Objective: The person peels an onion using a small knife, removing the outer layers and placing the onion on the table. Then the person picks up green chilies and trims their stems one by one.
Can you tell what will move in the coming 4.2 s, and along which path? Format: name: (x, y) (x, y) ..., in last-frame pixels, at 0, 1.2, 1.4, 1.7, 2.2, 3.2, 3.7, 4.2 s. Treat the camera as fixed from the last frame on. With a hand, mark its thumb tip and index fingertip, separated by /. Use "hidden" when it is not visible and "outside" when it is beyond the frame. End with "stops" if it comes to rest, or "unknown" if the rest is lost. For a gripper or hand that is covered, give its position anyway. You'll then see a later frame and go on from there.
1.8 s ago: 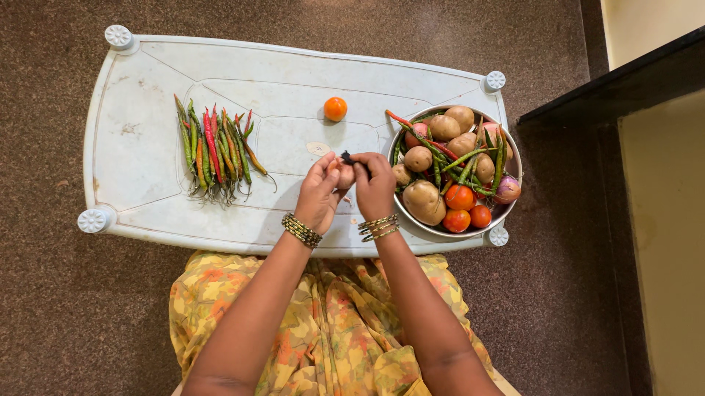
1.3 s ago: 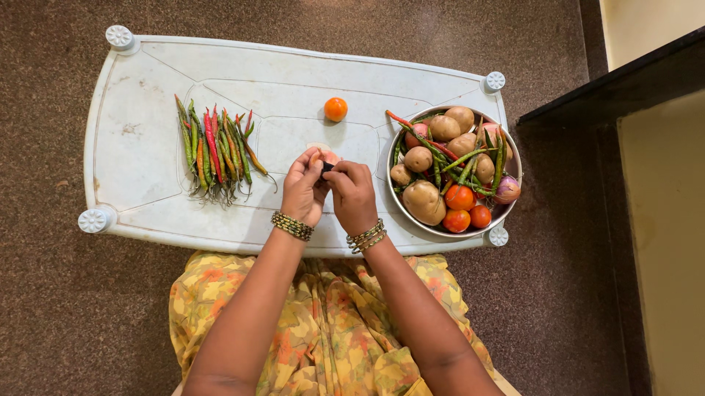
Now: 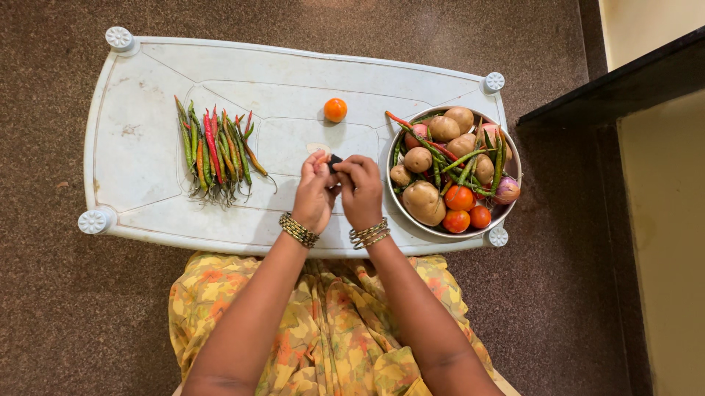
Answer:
pink onion: (327, 171) (336, 185) (332, 184) (316, 180) (301, 172) (294, 193) (298, 201) (298, 201)
small black cloth: (334, 162) (339, 166) (341, 166) (324, 177) (336, 190) (343, 191) hidden hidden
left hand: (320, 164)/(323, 153) (321, 165)/(345, 169) (315, 167)/(339, 168) (306, 167)/(309, 182) (317, 174)/(291, 156) (311, 188)/(270, 160) (296, 227)/(304, 238) (281, 208)/(292, 214)
right hand: (341, 173)/(339, 167) (348, 167)/(344, 164) (349, 168)/(347, 166) (327, 186)/(328, 181) (343, 191)/(340, 190) (351, 192)/(347, 192) (396, 161)/(390, 157) (451, 152)/(446, 147)

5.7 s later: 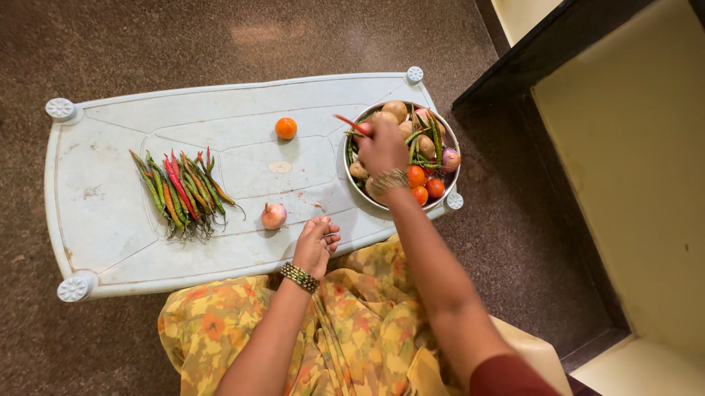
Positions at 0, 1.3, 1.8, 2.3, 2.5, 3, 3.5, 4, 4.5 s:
small black cloth: hidden hidden hidden hidden hidden (326, 213) (320, 198) (321, 205) (320, 204)
pair of green and yellowish chilies: (418, 121) (418, 121) (418, 121) (429, 115) (423, 116) (297, 163) stops
orange-red chili: (350, 123) (369, 169) stops
left hand: (325, 219)/(327, 221) (323, 216)/(324, 218) (323, 217)/(326, 219) (318, 209)/(320, 211) (315, 205)/(317, 207) (307, 198)/(316, 198) (301, 192)/(306, 191) (312, 199)/(318, 194) (315, 201)/(317, 198)
right hand: (363, 136)/(370, 132) (395, 160)/(405, 164) (413, 145)/(423, 148) (414, 150)/(426, 145) (416, 149)/(427, 143) (315, 195)/(314, 190) (315, 183)/(317, 187) (313, 191)/(317, 191) (311, 188)/(312, 188)

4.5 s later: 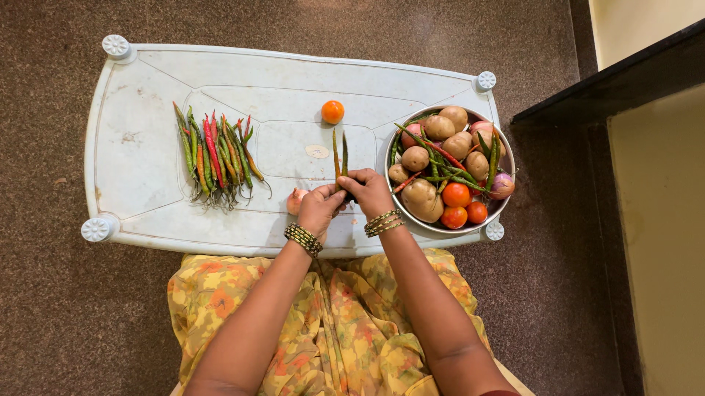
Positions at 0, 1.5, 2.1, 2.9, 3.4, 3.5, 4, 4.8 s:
small black cloth: (348, 197) (347, 195) (379, 174) (336, 176) (384, 154) (382, 164) (343, 173) (378, 167)
pair of green and yellowish chilies: (340, 160) (357, 167) (367, 193) (346, 163) (370, 184) (355, 177) (352, 164) (345, 167)
left hand: (343, 193)/(346, 189) (345, 202)/(340, 204) (358, 213)/(352, 215) (338, 199)/(335, 201) (359, 209)/(349, 216) (353, 199)/(347, 210) (341, 190)/(345, 199) (342, 191)/(347, 204)
right hand: (342, 179)/(342, 178) (348, 175)/(343, 173) (386, 153)/(382, 150) (335, 180)/(332, 179) (395, 150)/(382, 153) (400, 149)/(376, 156) (350, 170)/(339, 170) (394, 152)/(377, 149)

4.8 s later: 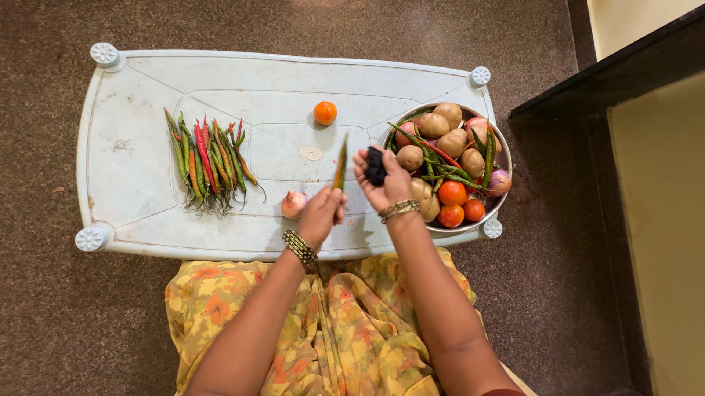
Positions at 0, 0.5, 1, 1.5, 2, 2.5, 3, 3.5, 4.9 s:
small black cloth: (374, 166) (323, 170) (336, 167) (366, 155) (367, 165) (324, 174) (331, 171) (335, 170) (336, 175)
pair of green and yellowish chilies: (340, 166) (332, 160) (344, 162) (358, 186) (345, 168) (331, 159) (336, 161) (341, 164) (347, 159)
left hand: (338, 191)/(344, 204) (326, 194)/(325, 195) (338, 196)/(333, 199) (354, 205)/(343, 209) (340, 194)/(335, 201) (329, 193)/(326, 197) (337, 194)/(331, 197) (340, 196)/(333, 200) (335, 191)/(340, 203)
right hand: (390, 150)/(373, 148) (328, 178)/(319, 178) (340, 171)/(335, 172) (365, 156)/(360, 152) (383, 152)/(365, 151) (330, 178)/(321, 177) (338, 172)/(330, 172) (344, 168)/(334, 166) (345, 167)/(334, 171)

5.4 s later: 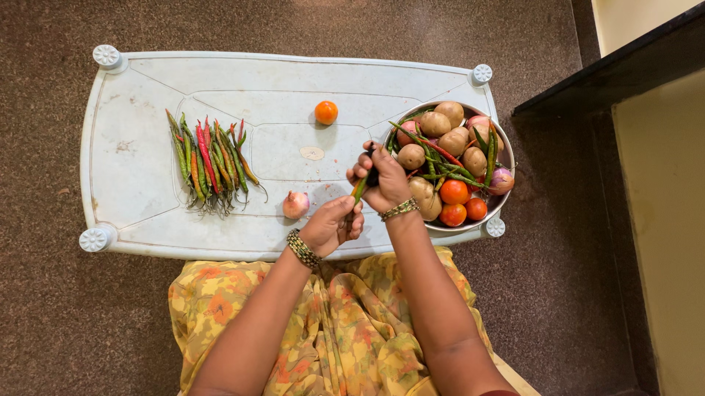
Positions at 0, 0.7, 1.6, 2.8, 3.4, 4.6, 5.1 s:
small black cloth: (372, 172) (319, 173) (335, 158) (326, 179) (336, 175) (336, 169) (350, 181)
pair of green and yellowish chilies: (361, 185) (307, 156) (333, 156) (318, 155) (335, 158) (345, 168) (352, 169)
left hand: (351, 197)/(355, 210) (320, 188)/(321, 191) (334, 195)/(329, 200) (317, 189)/(318, 190) (330, 195)/(326, 200) (341, 196)/(348, 206) (339, 191)/(344, 203)
right hand: (376, 146)/(368, 148) (317, 180)/(312, 160) (332, 170)/(322, 166) (319, 177)/(310, 175) (328, 171)/(322, 170) (364, 146)/(330, 159) (351, 155)/(342, 159)

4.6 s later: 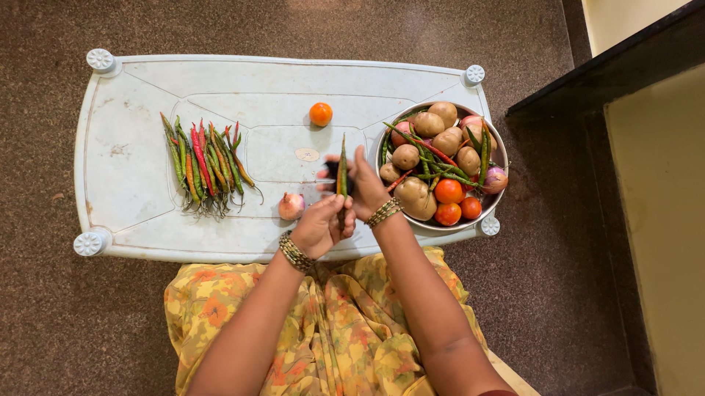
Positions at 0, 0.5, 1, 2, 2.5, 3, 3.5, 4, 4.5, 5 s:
small black cloth: (334, 171) (348, 182) (374, 164) (322, 167) (327, 165) (336, 162) (345, 156) (374, 167) (322, 197) (331, 191)
pair of green and yellowish chilies: (343, 169) (350, 170) (344, 174) (319, 154) (325, 156) (335, 158) (342, 167) (360, 179) (318, 154) (330, 156)
left hand: (339, 197)/(346, 207) (337, 192)/(342, 204) (339, 196)/(344, 209) (322, 195)/(319, 200) (325, 195)/(322, 199) (332, 198)/(329, 200) (341, 199)/(333, 204) (348, 206)/(340, 211) (316, 193)/(315, 194) (327, 197)/(324, 197)
right hand: (361, 147)/(327, 160) (348, 156)/(339, 161) (389, 144)/(376, 143) (317, 182)/(308, 182) (321, 179)/(313, 178) (332, 173)/(324, 169) (341, 166)/(333, 162) (382, 149)/(377, 143) (322, 173)/(308, 171) (332, 168)/(321, 168)

